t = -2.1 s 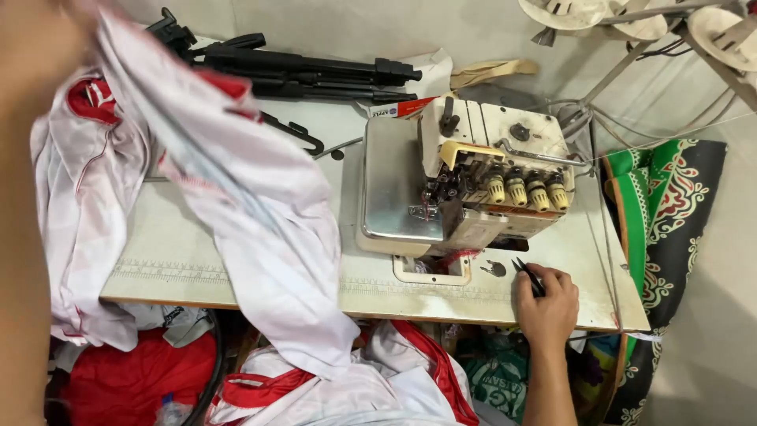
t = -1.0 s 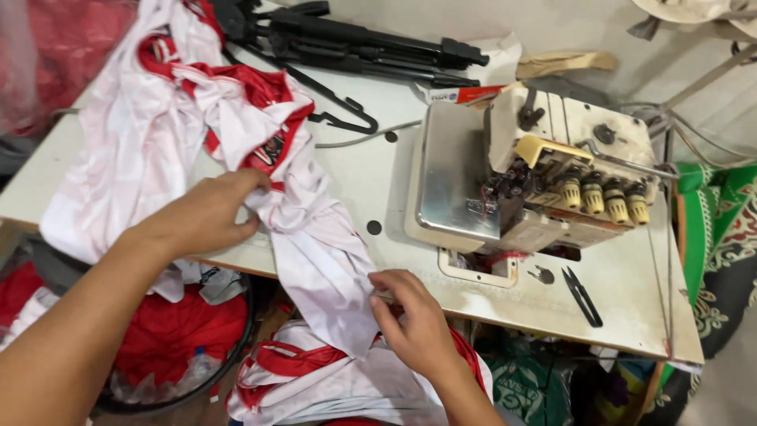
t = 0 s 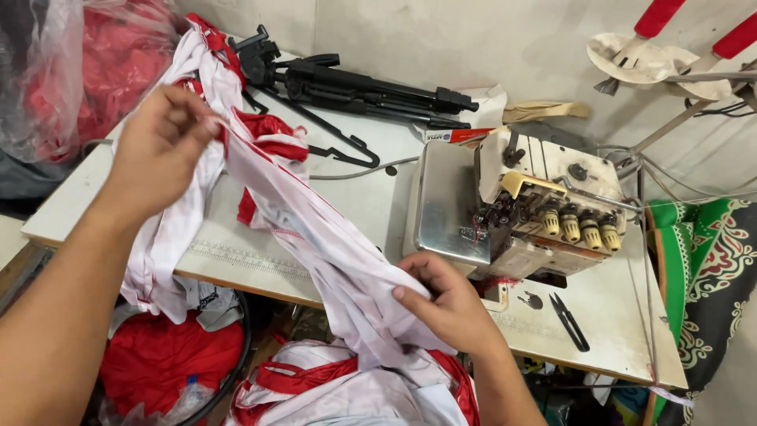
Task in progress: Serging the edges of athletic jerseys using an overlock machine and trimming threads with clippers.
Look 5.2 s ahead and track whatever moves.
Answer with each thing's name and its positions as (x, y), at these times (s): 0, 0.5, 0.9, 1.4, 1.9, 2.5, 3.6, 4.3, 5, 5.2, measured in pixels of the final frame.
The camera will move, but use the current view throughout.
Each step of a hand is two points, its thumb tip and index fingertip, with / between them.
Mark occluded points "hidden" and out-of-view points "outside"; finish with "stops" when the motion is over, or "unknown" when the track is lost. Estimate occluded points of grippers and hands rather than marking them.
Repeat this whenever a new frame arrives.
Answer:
white jersey with red trim: (325, 237) (327, 267) (360, 242) (359, 234) (371, 222) (379, 217) (402, 252) (389, 241) (370, 256) (366, 265)
black thread clippers: (569, 322) (569, 322) (569, 322) (569, 322) (569, 322) (569, 322) (569, 322) (569, 322) (543, 296) (465, 259)
left hand: (213, 127)/(209, 113) (344, 57)/(323, 21) (484, 257)/(513, 238) (486, 253)/(485, 248) (481, 251)/(484, 241) (483, 239)/(486, 230) (470, 204)/(471, 200) (441, 155)/(441, 149) (402, 221)/(407, 228) (392, 213)/(397, 225)
right hand: (396, 291)/(397, 274) outside/(399, 395) (466, 286)/(458, 291) (467, 296)/(477, 296) (475, 280)/(485, 246) (484, 267)/(492, 231) (469, 307)/(468, 316) (496, 297)/(486, 287) (558, 295)/(550, 286) (457, 264)/(470, 243)

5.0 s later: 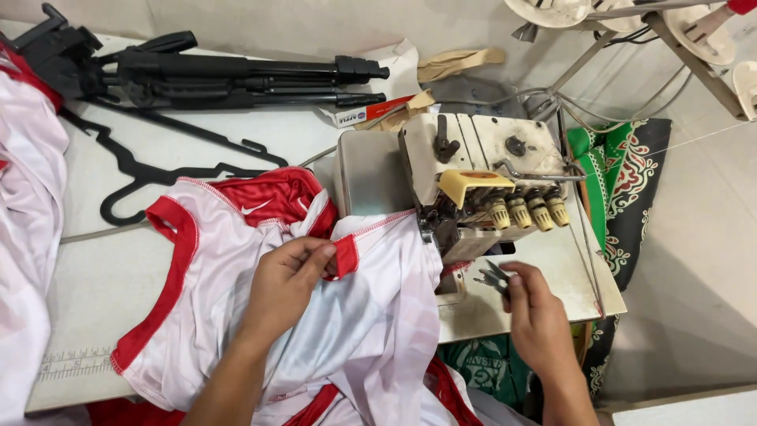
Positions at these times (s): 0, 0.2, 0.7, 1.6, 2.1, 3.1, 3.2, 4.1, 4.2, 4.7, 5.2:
white jersey with red trim: (302, 302) (298, 321) (269, 332) (295, 308) (257, 263) (284, 225) (286, 221) (297, 221) (292, 219) (277, 211) (225, 225)
black thread clippers: (498, 278) (412, 274) (353, 254) (469, 276) (514, 285) (514, 285) (514, 285) (514, 285) (514, 285) (514, 285) (505, 284)
left hand: (330, 248)/(338, 253) (314, 247)/(324, 258) (320, 252)/(332, 258) (214, 385)/(198, 338) (142, 105)/(161, 81) (409, 209)/(407, 189) (406, 193)/(405, 171) (431, 254)/(427, 243) (426, 243)/(423, 228) (410, 204)/(408, 184) (395, 158)/(401, 147)
right hand: (515, 281)/(504, 270) (407, 289)/(415, 258) (352, 263)/(350, 248) (476, 286)/(469, 267) (403, 309)/(401, 290) (428, 306)/(433, 313) (426, 303)/(429, 309) (430, 306)/(433, 314) (431, 301)/(430, 310) (422, 263)/(437, 288) (496, 285)/(500, 273)

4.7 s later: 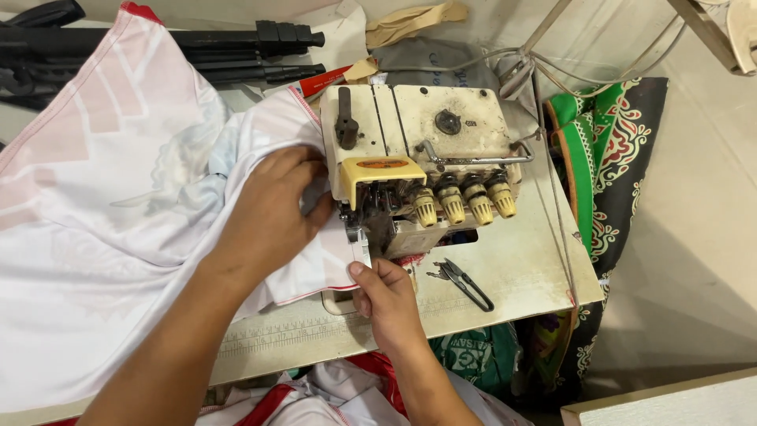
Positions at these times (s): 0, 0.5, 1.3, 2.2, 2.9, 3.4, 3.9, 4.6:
white jersey with red trim: (154, 219) (96, 238) outside (117, 280) (171, 332) (144, 422) outside outside
black thread clippers: (467, 285) (459, 282) (325, 231) (480, 274) stops
left hand: (329, 199)/(327, 175) (310, 145)/(322, 130) (141, 261)/(128, 270) (52, 401)/(62, 368) outside outside outside outside
right hand: (354, 266)/(372, 293) (440, 287)/(450, 271) (308, 261)/(325, 232) (463, 299)/(467, 279) outside outside outside (370, 425)/(363, 400)

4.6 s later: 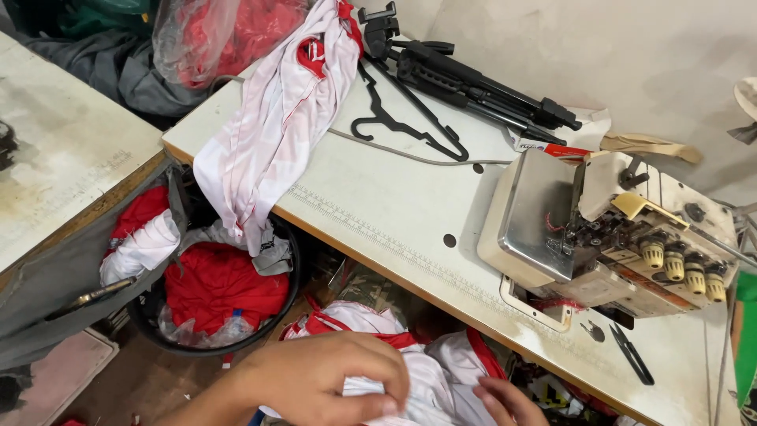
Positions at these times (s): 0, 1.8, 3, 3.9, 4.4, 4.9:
white jersey with red trim: (272, 124) (333, 136) (385, 226) (394, 181) (389, 216) (426, 256)
left hand: (392, 403)/(391, 411) (372, 199)/(368, 190) (440, 182)/(443, 185) unknown

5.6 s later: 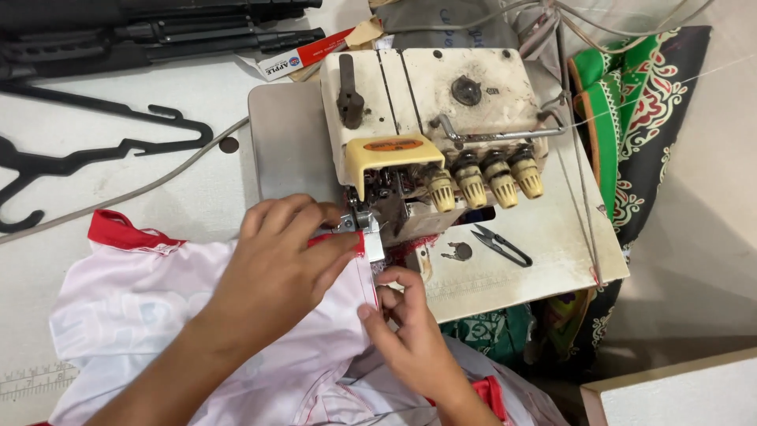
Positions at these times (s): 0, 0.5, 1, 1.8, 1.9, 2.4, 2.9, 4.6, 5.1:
white jersey with red trim: (213, 325) (219, 310) (221, 313) (269, 286) (274, 279) (269, 271) (255, 304) (237, 314) (153, 260)
black thread clippers: (503, 246) (503, 246) (503, 246) (503, 246) (503, 246) (503, 246) (502, 251) (484, 271) (484, 266)
left hand: (349, 252)/(352, 244) (359, 246)/(359, 228) (354, 235)/(355, 221) (323, 159)/(317, 156) (314, 140)/(311, 140) (266, 119)/(273, 110) (257, 269)/(266, 259) (164, 370)/(128, 311) unknown
right hand: (366, 310)/(375, 281) (369, 296)/(373, 226) (372, 306)/(376, 283) (371, 330)/(362, 334) (367, 324)/(361, 332) (444, 287)/(435, 265) (515, 265)/(507, 262) (467, 281)/(481, 260) (351, 320)/(366, 318)

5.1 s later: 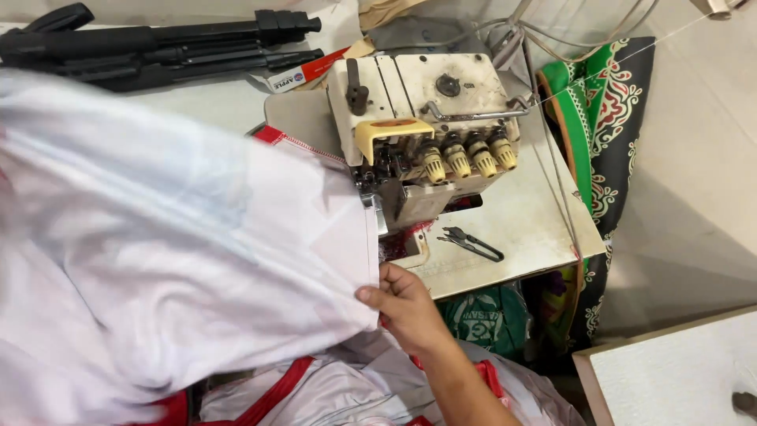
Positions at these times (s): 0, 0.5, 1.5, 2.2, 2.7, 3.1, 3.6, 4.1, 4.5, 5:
white jersey with red trim: (189, 243) (213, 227) (238, 205) (214, 204) (197, 212) (177, 259) (145, 249) (92, 313) (20, 330) outside
black thread clippers: (474, 244) (474, 244) (474, 244) (474, 244) (466, 249) (458, 254) (330, 209) (468, 248) (478, 242) (464, 320)
right hand: (362, 293)/(375, 290) (384, 319)/(396, 324) (374, 263)/(377, 274) (373, 236)/(377, 260) (436, 252)/(437, 243) (471, 255)/(460, 246) (339, 220)/(345, 196) (456, 251)/(465, 236) (476, 238)/(485, 222) (190, 306)/(179, 224)

